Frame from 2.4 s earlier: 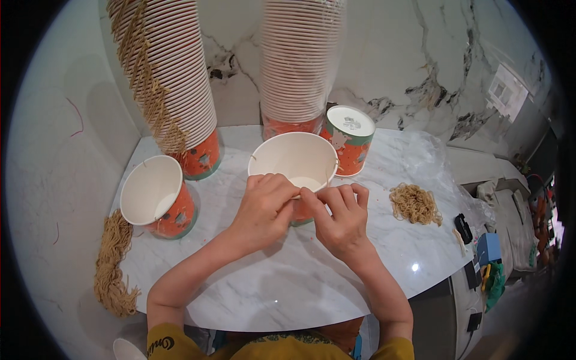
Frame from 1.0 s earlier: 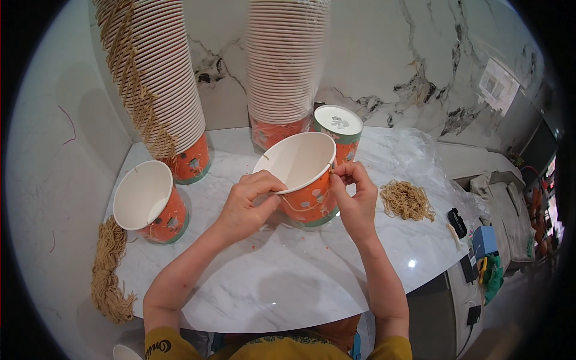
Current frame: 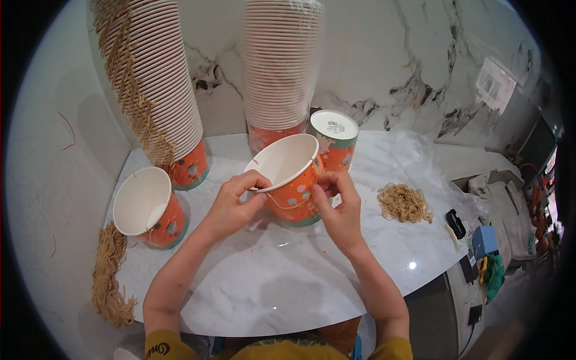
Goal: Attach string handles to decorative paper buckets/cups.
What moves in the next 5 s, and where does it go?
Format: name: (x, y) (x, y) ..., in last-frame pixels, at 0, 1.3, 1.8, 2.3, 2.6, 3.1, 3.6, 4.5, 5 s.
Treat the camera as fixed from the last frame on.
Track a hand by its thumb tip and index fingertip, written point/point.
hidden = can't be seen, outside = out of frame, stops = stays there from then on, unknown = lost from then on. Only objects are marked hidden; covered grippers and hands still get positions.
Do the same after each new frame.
orange paper bucket with string handle: (289, 180) (287, 171) (290, 165) (295, 166) (293, 159) (289, 154) (294, 156) (293, 155) (289, 161)
left hand: (262, 199)/(267, 190) (268, 192)/(272, 184) (265, 187)/(270, 181) (266, 200)/(272, 191) (266, 195)/(271, 185) (264, 185)/(268, 176) (264, 196)/(270, 189) (267, 195)/(270, 184) (265, 186)/(270, 178)
right hand: (316, 187)/(319, 181) (320, 183)/(323, 184) (318, 185)/(323, 180) (328, 180)/(332, 173) (321, 187)/(329, 178) (319, 190)/(323, 183) (333, 175)/(333, 165) (323, 183)/(330, 174) (319, 188)/(324, 181)

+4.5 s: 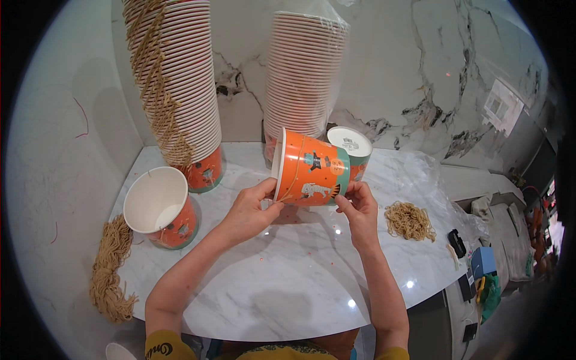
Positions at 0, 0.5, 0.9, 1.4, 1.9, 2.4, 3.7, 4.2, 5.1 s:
orange paper bucket with string handle: (310, 168) (305, 174) (308, 174) (309, 174) (308, 172) (301, 167) (306, 171) (327, 174) (285, 200)
left hand: (282, 205)/(286, 195) (282, 197)/(287, 189) (280, 204)/(286, 197) (277, 209)/(288, 201) (272, 210)/(290, 198) (272, 211)/(292, 202) (283, 217)/(288, 210) (298, 212)/(281, 171) (248, 179)/(254, 168)
right hand: (336, 197)/(343, 190) (331, 202)/(337, 195) (340, 193)/(340, 186) (351, 187)/(349, 183) (346, 190)/(347, 186) (342, 193)/(343, 182) (313, 220)/(308, 207) (312, 225)/(310, 213) (324, 228)/(311, 203)

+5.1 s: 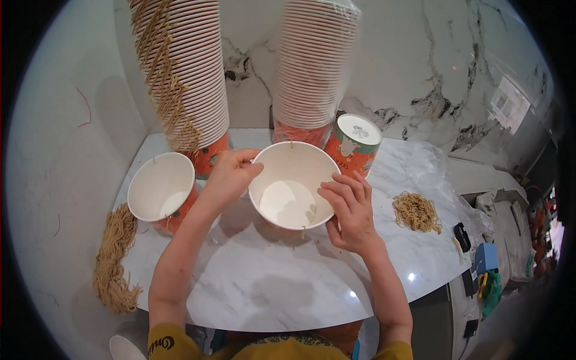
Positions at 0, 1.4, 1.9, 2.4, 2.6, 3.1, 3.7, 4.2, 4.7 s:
orange paper bucket with string handle: (294, 186) (308, 181) (310, 161) (303, 168) (302, 165) (301, 167) (306, 172) (305, 176) (307, 198)
left hand: (257, 165)/(263, 154) (270, 180)/(269, 175) (263, 172)/(267, 168) (278, 176)/(277, 166) (278, 184)/(281, 177) (272, 191)/(283, 185) (277, 204)/(288, 198) (282, 207)/(290, 199) (301, 109)/(320, 131)
right hand: (333, 216)/(322, 190) (352, 175)/(354, 159) (348, 180)/(345, 185) (337, 185)/(334, 190) (348, 164)/(331, 178) (333, 160)/(328, 164) (328, 168)/(324, 171) (351, 135)/(353, 139) (299, 132)/(296, 131)

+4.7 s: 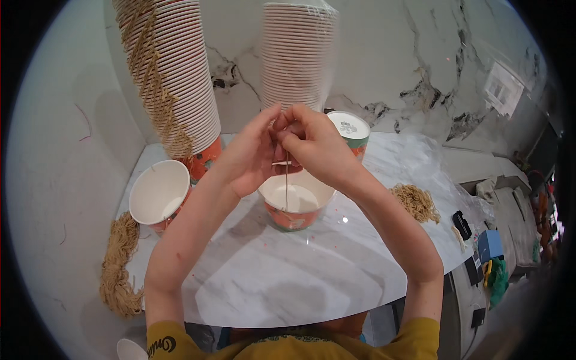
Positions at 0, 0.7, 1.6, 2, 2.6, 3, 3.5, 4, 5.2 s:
orange paper bucket with string handle: (294, 193) (292, 188) (297, 189) (285, 181) (150, 160) (135, 173) (151, 191) (139, 169) (162, 196)
left hand: (282, 110)/(302, 129) (255, 133)/(263, 132) (268, 208)/(265, 188) (272, 214)/(270, 204) (137, 234)/(133, 209) (110, 214)/(110, 198) (120, 219)/(120, 206) (140, 220)/(130, 214) (146, 240)/(133, 228)
right hand: (281, 132)/(279, 131) (328, 174)/(326, 164) (331, 171)/(327, 161) (327, 168)/(325, 154) (219, 190)/(204, 180) (177, 187)/(168, 181) (187, 194)/(181, 187) (173, 179)/(165, 173) (200, 196)/(189, 192)

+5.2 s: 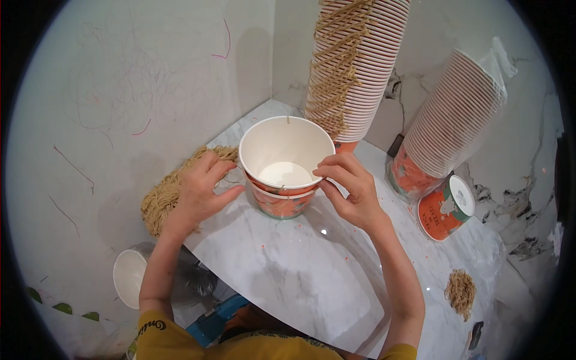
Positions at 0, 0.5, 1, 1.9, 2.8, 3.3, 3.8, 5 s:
left hand: (237, 187)/(232, 169) (247, 197)/(243, 179) (251, 193)/(243, 176) (255, 190)/(247, 173) (268, 201)/(266, 191) (254, 190)/(258, 182) (251, 191)/(249, 183) (313, 214)/(327, 196)
right hand: (325, 183)/(319, 174) (332, 185)/(322, 173) (323, 183)/(317, 167) (326, 186)/(321, 175) (322, 185)/(318, 172) (316, 187)/(312, 176) (319, 188)/(313, 175) (408, 226)/(409, 217)

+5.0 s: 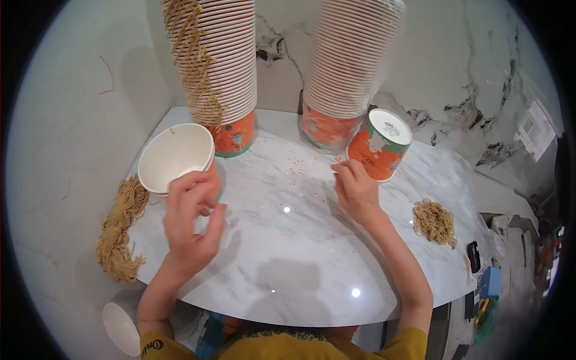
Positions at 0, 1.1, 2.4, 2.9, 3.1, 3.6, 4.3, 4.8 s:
orange Halloween paper bucket: (380, 144) (386, 148) (381, 149) (393, 135) (405, 128) (370, 150) (333, 167) (349, 184)
left hand: (217, 207)/(215, 185) (390, 146)/(391, 139) (395, 143)/(391, 143) (408, 119)/(404, 119) (410, 111)/(405, 109) (335, 109)/(337, 110) (294, 138)/(302, 139) (298, 139)/(297, 136)
right hand: (339, 179)/(336, 170) (378, 196)/(378, 184) (375, 199)/(377, 189) (373, 195)/(376, 193) (373, 196)/(375, 192) (374, 197)/(377, 189) (392, 177)/(384, 176) (388, 186)/(390, 178)

